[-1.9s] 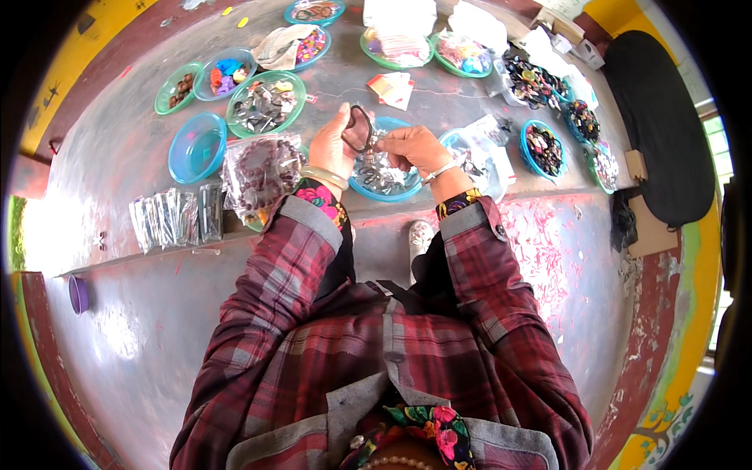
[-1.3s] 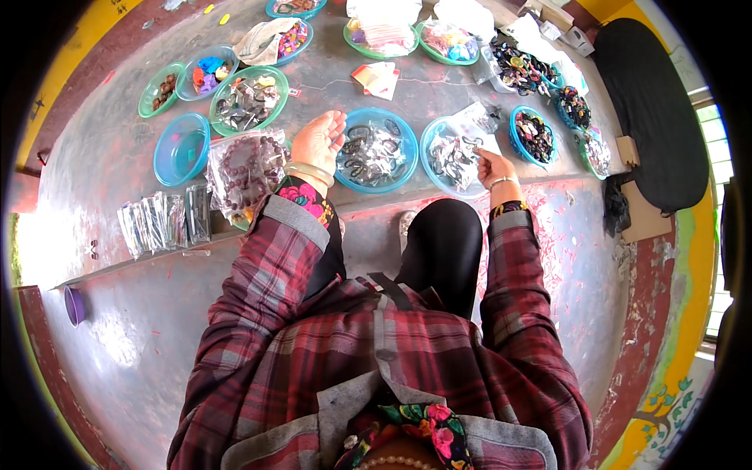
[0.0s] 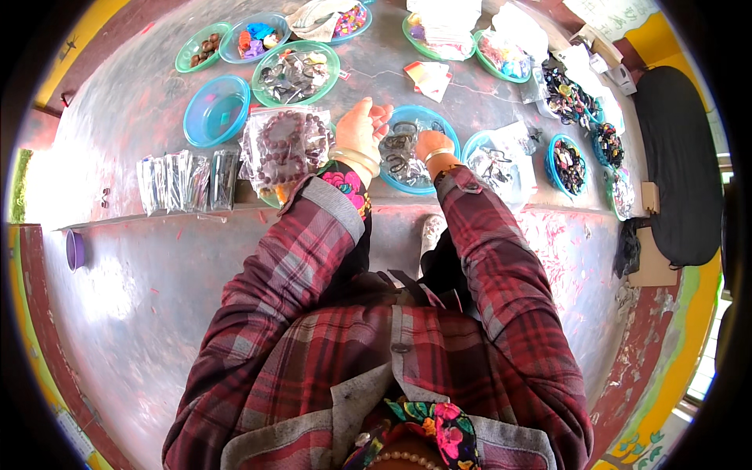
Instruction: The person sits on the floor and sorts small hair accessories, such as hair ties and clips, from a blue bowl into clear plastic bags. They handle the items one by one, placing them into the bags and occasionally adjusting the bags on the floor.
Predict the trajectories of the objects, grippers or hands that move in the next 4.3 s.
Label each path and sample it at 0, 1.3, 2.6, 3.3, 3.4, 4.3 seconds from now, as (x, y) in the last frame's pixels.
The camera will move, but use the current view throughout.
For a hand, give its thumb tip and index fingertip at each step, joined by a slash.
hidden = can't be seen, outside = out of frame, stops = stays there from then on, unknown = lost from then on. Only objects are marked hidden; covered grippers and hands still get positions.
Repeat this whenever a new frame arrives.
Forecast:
bagged dark looped hair tie: (402, 140) (398, 141) (424, 110) (428, 123) (429, 124) (424, 112)
left hand: (368, 99)/(375, 110) (371, 101)/(377, 110) (417, 121)/(422, 113) (421, 132)/(423, 126) (423, 133)/(425, 127) (413, 115)/(418, 115)
right hand: (422, 142)/(423, 143) (403, 148)/(400, 142) (438, 98)/(413, 97) (443, 99)/(435, 101) (439, 104)/(432, 107) (449, 99)/(441, 103)

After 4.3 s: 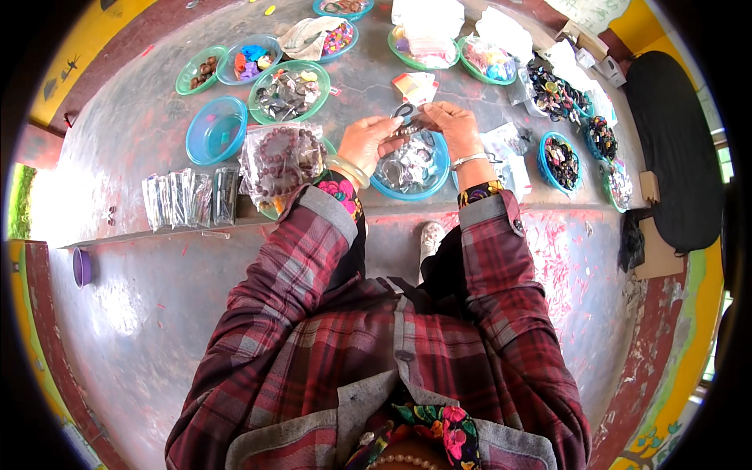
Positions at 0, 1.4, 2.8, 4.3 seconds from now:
bagged black ring hair tie: hidden hidden (420, 132) (413, 116)
left hand: (396, 122)/(401, 122) (354, 113)/(359, 116) (389, 108)/(402, 120) (385, 114)/(391, 116)
right hand: (429, 104)/(422, 108) (427, 143)/(431, 140) (427, 123)/(420, 115) (433, 108)/(430, 113)

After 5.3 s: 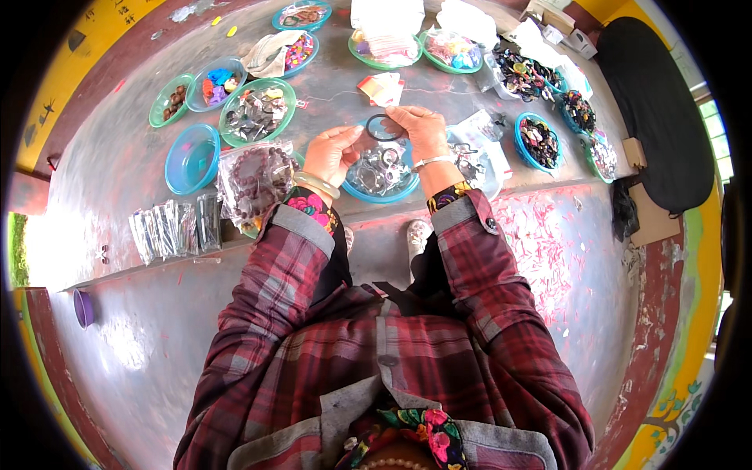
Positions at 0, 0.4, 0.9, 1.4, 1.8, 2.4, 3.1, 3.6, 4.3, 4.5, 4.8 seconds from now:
bagged black ring hair tie: (384, 127) (464, 116) (491, 160) hidden hidden hidden hidden hidden hidden hidden hidden
bagged black knotted hair tie: hidden hidden hidden hidden hidden (352, 108) (350, 125) (344, 131) (367, 135) (392, 138) (460, 136)
left hand: (355, 129)/(358, 130) (340, 124)/(345, 133) (340, 126)/(342, 144) (312, 124)/(320, 134) (313, 126)/(322, 135) (318, 117)/(328, 124) (341, 116)/(353, 112) (325, 113)/(337, 113) (342, 121)/(348, 123) (337, 119)/(343, 124) (328, 120)/(333, 134)
right hand: (391, 110)/(388, 113) (479, 113)/(476, 118) (502, 170)/(500, 172) (440, 116)/(438, 117) (358, 152)/(372, 147) (371, 111)/(370, 114) (361, 130)/(357, 129) (359, 134)/(356, 140) (388, 129)/(388, 135) (418, 127)/(418, 133) (478, 137)/(477, 143)

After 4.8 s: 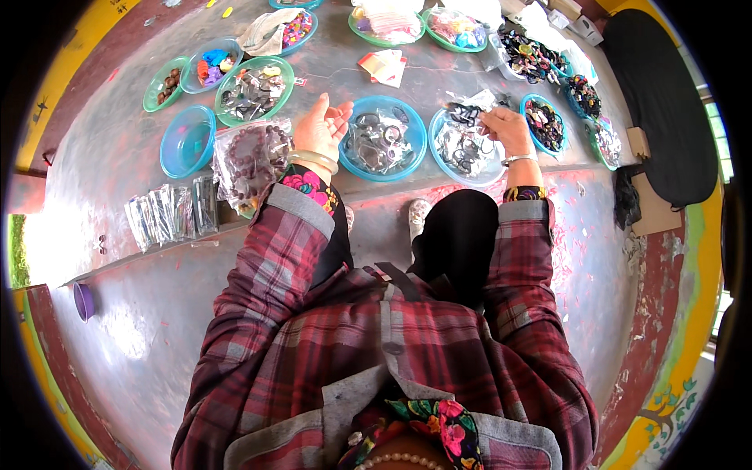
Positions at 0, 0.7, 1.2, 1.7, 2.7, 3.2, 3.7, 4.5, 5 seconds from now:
bagged black knotted hair tie: (464, 114) (465, 142) hidden hidden hidden hidden hidden hidden hidden
bagged black hair tie with charm: hidden hidden (390, 135) (390, 131) (360, 115) (361, 116) (375, 111) (479, 123) hidden
left hand: (326, 96)/(331, 111) (319, 102)/(326, 112) (316, 103)/(324, 113) (322, 102)/(329, 112) (351, 95)/(361, 93) (346, 95)/(357, 96) (316, 89)/(328, 92) (314, 96)/(325, 103) (311, 95)/(321, 105)
right hand: (483, 116)/(482, 122) (478, 142)/(481, 140) (389, 132)/(401, 129) (392, 131)/(400, 126) (370, 113)/(370, 117) (363, 117)/(361, 123) (389, 111)/(390, 115) (493, 127)/(489, 129) (421, 102)/(421, 104)

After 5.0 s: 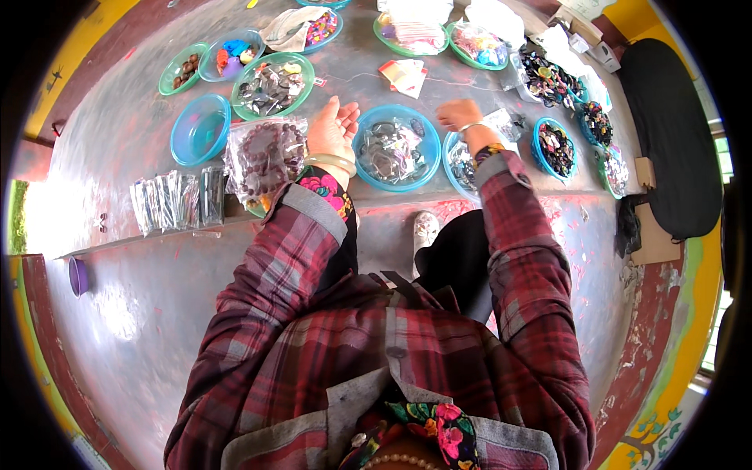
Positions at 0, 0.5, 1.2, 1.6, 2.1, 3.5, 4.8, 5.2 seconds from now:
bagged thin brown hair tie: hidden hidden (380, 122) (372, 123) (368, 121) (494, 167) hidden hidden
bagged pale pink hair accessory: hidden hidden hidden hidden hidden hidden (407, 125) (385, 134)
left hand: (332, 99)/(341, 109) (333, 103)/(343, 113) (372, 107)/(378, 112) (359, 103)/(372, 105) (345, 96)/(361, 98) (338, 98)/(357, 105) (343, 102)/(353, 111) (383, 109)/(398, 114)
right hand: (438, 116)/(438, 118) (385, 160)/(387, 156) (386, 116)/(385, 113) (383, 124)/(381, 126) (383, 122)/(378, 127) (494, 166)/(497, 169) (414, 134)/(417, 132) (394, 129)/(387, 126)

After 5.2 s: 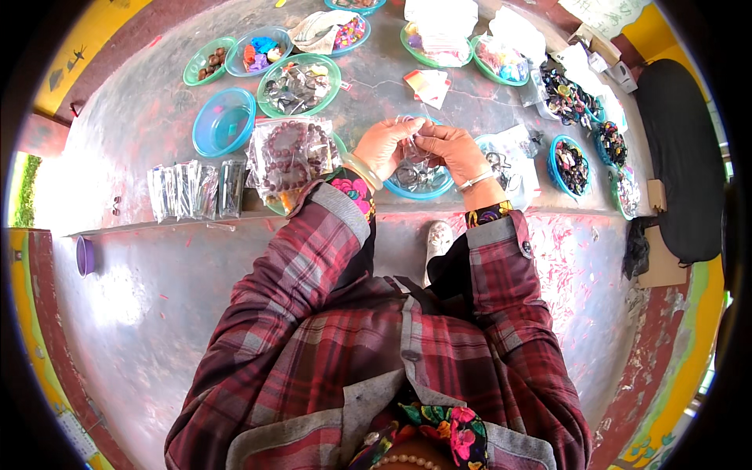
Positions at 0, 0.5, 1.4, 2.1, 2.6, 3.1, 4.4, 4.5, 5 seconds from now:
bagged pale pink hair accessory: (412, 141) (405, 132) (412, 128) (437, 126) (501, 159) hidden hidden hidden hidden
left hand: (413, 117)/(426, 123) (391, 107)/(401, 110) (399, 108)/(412, 115) (383, 110)/(391, 118) (383, 110)/(387, 122) (374, 109)/(376, 116) (393, 106)/(399, 112) (403, 111)/(408, 117) (409, 112)/(418, 116)
right hand: (422, 138)/(415, 134) (416, 141)/(413, 147) (402, 148)/(401, 150) (458, 131)/(456, 133) (514, 149)/(509, 149) (463, 119)/(462, 126) (425, 116)/(425, 115) (420, 125)/(421, 124) (419, 125)/(413, 127)

